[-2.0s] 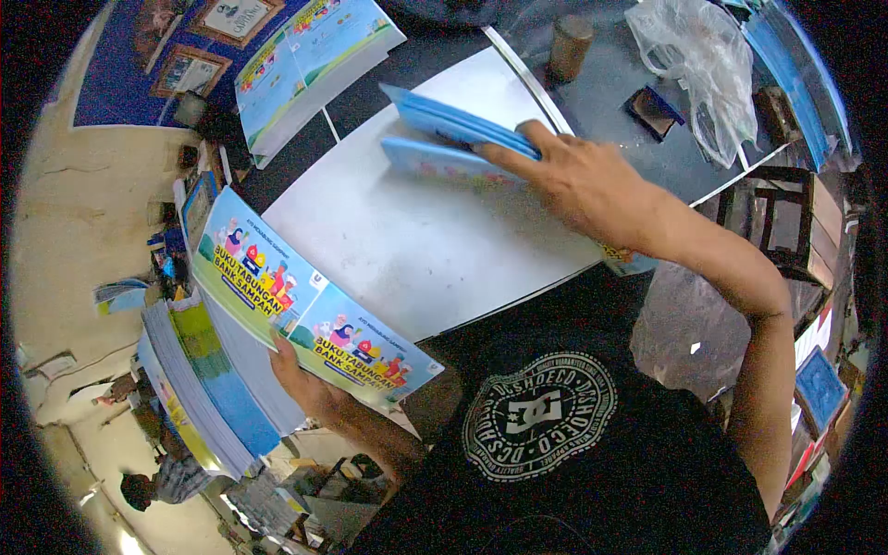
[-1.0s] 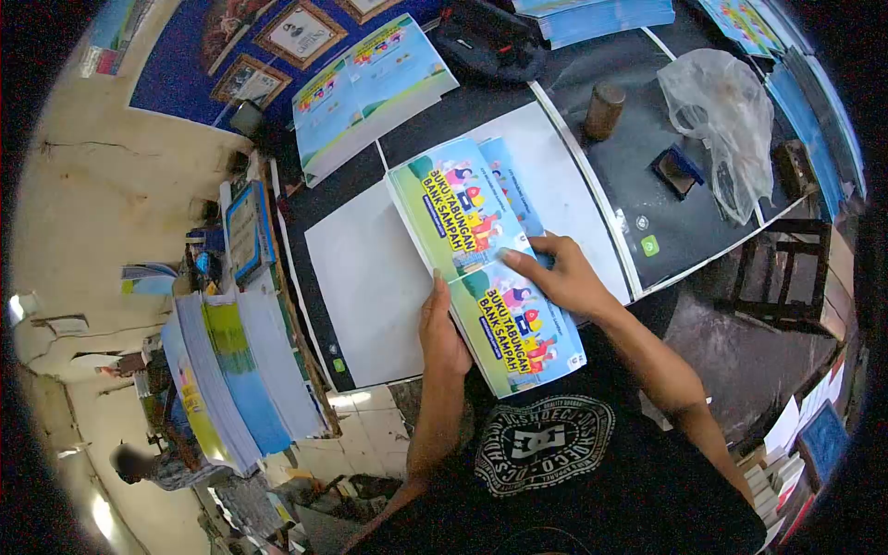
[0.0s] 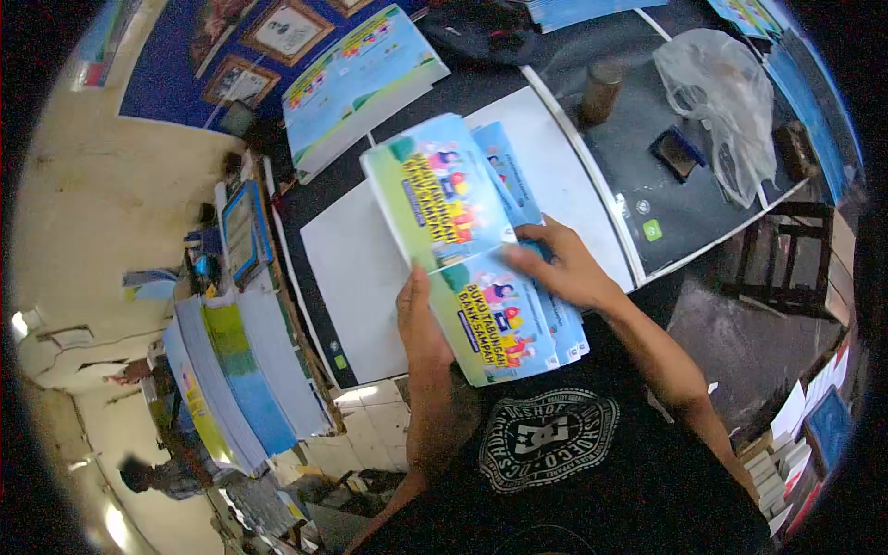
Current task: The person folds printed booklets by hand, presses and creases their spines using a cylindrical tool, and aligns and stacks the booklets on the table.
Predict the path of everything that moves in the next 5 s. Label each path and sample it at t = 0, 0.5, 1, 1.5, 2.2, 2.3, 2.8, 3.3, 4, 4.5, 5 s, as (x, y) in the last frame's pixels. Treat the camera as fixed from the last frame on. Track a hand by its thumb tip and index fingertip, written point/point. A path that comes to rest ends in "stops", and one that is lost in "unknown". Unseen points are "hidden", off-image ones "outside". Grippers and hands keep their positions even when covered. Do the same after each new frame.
stack of folded blue printed booklets: (524, 229) (506, 246) (528, 233) (528, 233) (527, 227) (532, 236) (525, 236) (502, 246) (526, 228) (493, 252) (502, 246)
bunch of blue and green printed booklets: (465, 258) (345, 290) (481, 248) (481, 250) (459, 248) (486, 251) (483, 254) (376, 272) (479, 250) (425, 263) (416, 261)
left hand: (408, 266)/(438, 252) (306, 313)/(333, 284) (433, 258)/(465, 246) (429, 258)/(461, 246) (405, 271)/(435, 251) (437, 264)/(469, 249) (439, 266)/(468, 252) (336, 301)/(360, 271) (434, 258)/(463, 241) (410, 269)/(440, 252) (360, 282)/(391, 260)
right hand: (506, 253)/(511, 239) (521, 237)/(516, 192) (513, 245)/(511, 238) (514, 249)/(509, 240) (518, 252)/(511, 238) (516, 253)/(514, 239) (513, 259)/(511, 239) (507, 258)/(503, 231) (502, 265)/(507, 238) (507, 269)/(507, 241) (505, 267)/(495, 233)

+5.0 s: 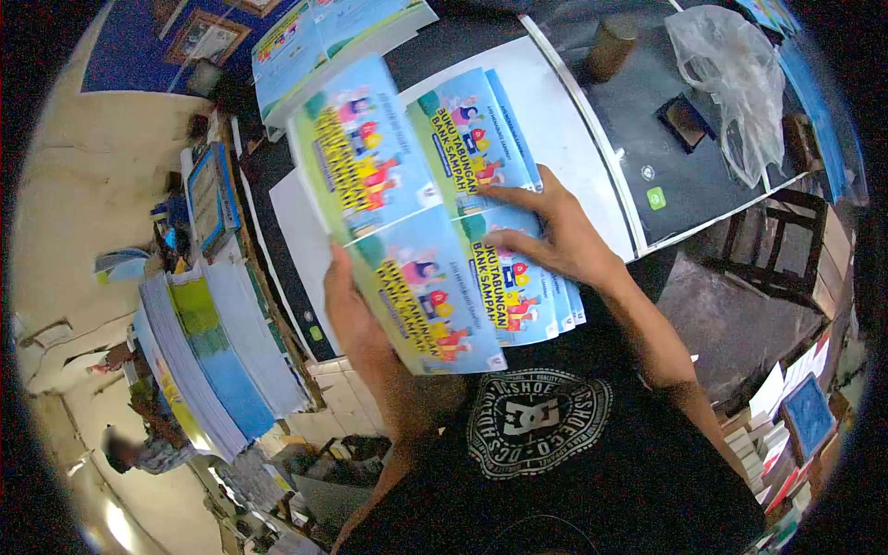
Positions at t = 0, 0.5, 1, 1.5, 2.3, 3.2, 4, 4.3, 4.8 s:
stack of folded blue printed booklets: (495, 205) (519, 186) (489, 212) (487, 215) (514, 187) (518, 192) (508, 206) (503, 209) (487, 219)
bunch of blue and green printed booklets: (395, 222) (456, 215) (303, 257) (347, 242) (464, 218) (461, 219) (449, 236) (450, 238) (403, 238)
left hand: (331, 249)/(366, 222) (400, 227)/(434, 211) (264, 285)/(286, 248) (302, 270)/(337, 243) (413, 228)/(447, 212) (406, 231)/(431, 217) (416, 245)/(443, 237) (423, 244)/(454, 228) (396, 260)/(411, 253)
right hand: (499, 230)/(488, 191) (500, 232)/(499, 205) (507, 223)/(492, 194) (505, 217)/(495, 175) (498, 233)/(497, 206) (515, 203)/(501, 191) (504, 232)/(502, 202) (510, 233)/(502, 200) (517, 229)/(504, 200)

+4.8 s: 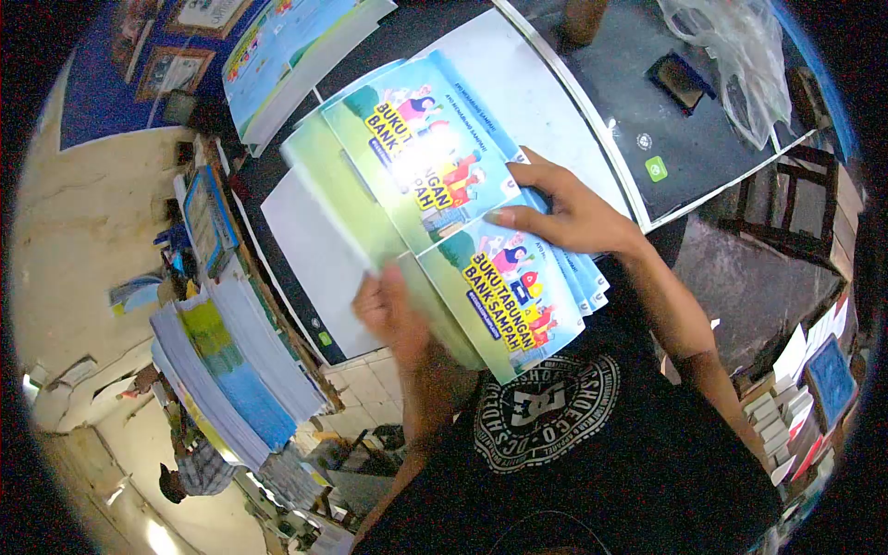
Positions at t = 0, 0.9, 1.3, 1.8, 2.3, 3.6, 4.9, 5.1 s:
stack of folded blue printed booklets: (466, 215) (486, 181) (475, 207) (494, 193) (453, 214) (451, 212) (474, 201) (463, 204)
bunch of blue and green printed booklets: (386, 243) (431, 233) (294, 302) (452, 213) (378, 237) (371, 242) (444, 218) (433, 222)
left hand: (380, 267)/(397, 256) (373, 264)/(388, 261) (273, 331)/(296, 302) (422, 229)/(433, 213) (370, 246)/(398, 220) (348, 258)/(375, 226) (402, 239)/(420, 223) (379, 248)/(409, 231)
right hand: (498, 223)/(484, 191) (476, 210)/(469, 193) (487, 212)/(474, 142) (486, 219)/(480, 195) (480, 234)/(469, 193) (474, 219)/(471, 196) stops

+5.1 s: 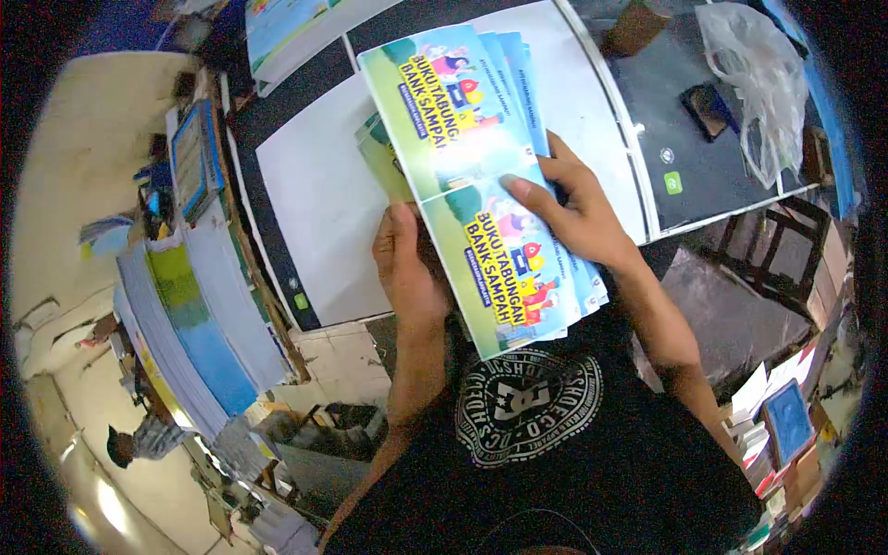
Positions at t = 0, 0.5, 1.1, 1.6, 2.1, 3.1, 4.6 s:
stack of folded blue printed booklets: (497, 173) (488, 177) (483, 182) (487, 191) (487, 191) (334, 161) (521, 165)
bunch of blue and green printed booklets: (458, 187) (399, 197) (331, 211) (320, 238) hidden hidden hidden
left hand: (395, 204)/(430, 192) (416, 200)/(448, 184) (292, 271)/(309, 234) (288, 270)/(306, 231) (412, 211)/(412, 205) (481, 266)/(431, 196) (466, 227)/(430, 99)
right hand: (511, 188)/(504, 170) (519, 186)/(507, 171) (511, 196)/(497, 161) (515, 195)/(507, 172) (510, 221)/(511, 161) (457, 135)/(268, 91) (515, 186)/outside

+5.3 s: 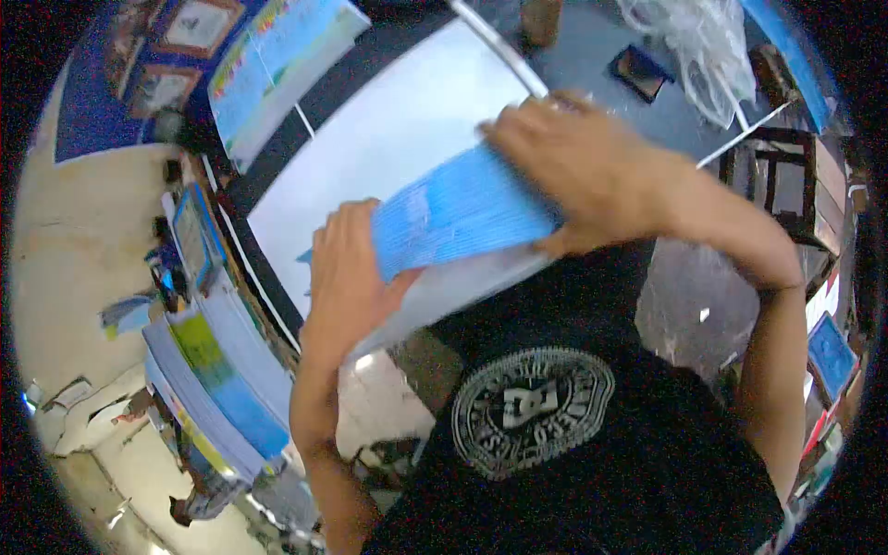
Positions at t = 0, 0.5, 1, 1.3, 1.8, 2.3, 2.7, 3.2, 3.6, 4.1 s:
stack of folded blue printed booklets: (451, 215) (461, 232) (468, 244) (480, 224) (485, 237) (479, 235) (470, 258) (464, 224) (453, 241) (441, 198)
left hand: (411, 268)/(379, 216) (379, 276)/(375, 258) (359, 308)/(348, 286) (385, 270)/(344, 246) (369, 270)/(348, 253) (384, 285)/(353, 259) (370, 294)/(349, 267) (353, 275)/(359, 257) (335, 303)/(277, 258) (400, 243)/(382, 200)
right hand: (546, 219)/(491, 122) (565, 196)/(558, 172) (586, 233)/(563, 188) (563, 239)/(577, 83) (602, 229)/(587, 105) (579, 232)/(584, 152) (563, 217)/(573, 170) (554, 197)/(561, 165) (546, 204)/(533, 181) (549, 168)/(555, 151)

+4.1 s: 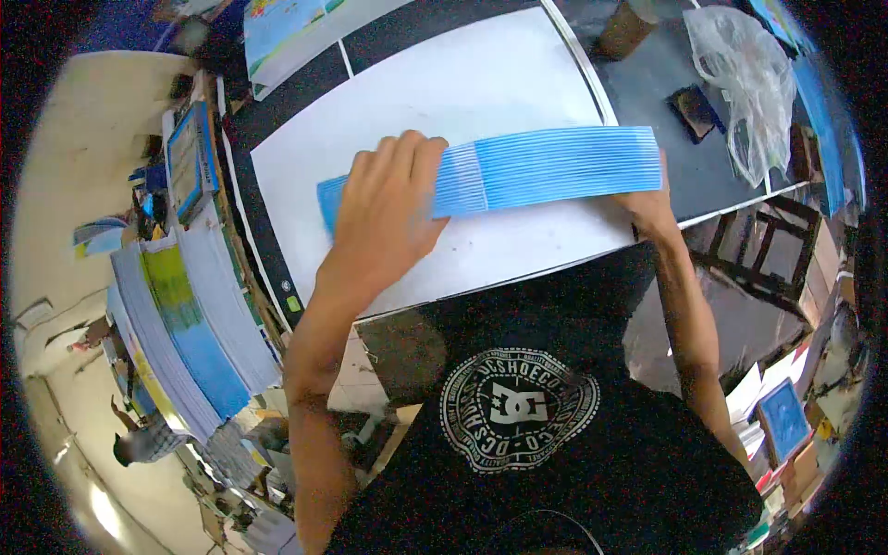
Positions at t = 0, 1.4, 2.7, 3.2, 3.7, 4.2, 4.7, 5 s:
stack of folded blue printed booklets: (488, 173) (495, 185) (494, 177) (502, 182) (509, 187) (530, 187) stops
left hand: (439, 209)/(438, 157) (471, 201)/(470, 181) (470, 191)/(469, 168) (470, 197)/(473, 173) (474, 207)/(478, 181) (474, 205)/(481, 179) stops
right hand: (595, 174)/(602, 160) (530, 191)/(516, 177) (544, 191)/(548, 175) (586, 198)/(595, 179) (620, 188)/(620, 165) (633, 205)/(638, 172) (650, 200)/(646, 181) (657, 191)/(648, 157)

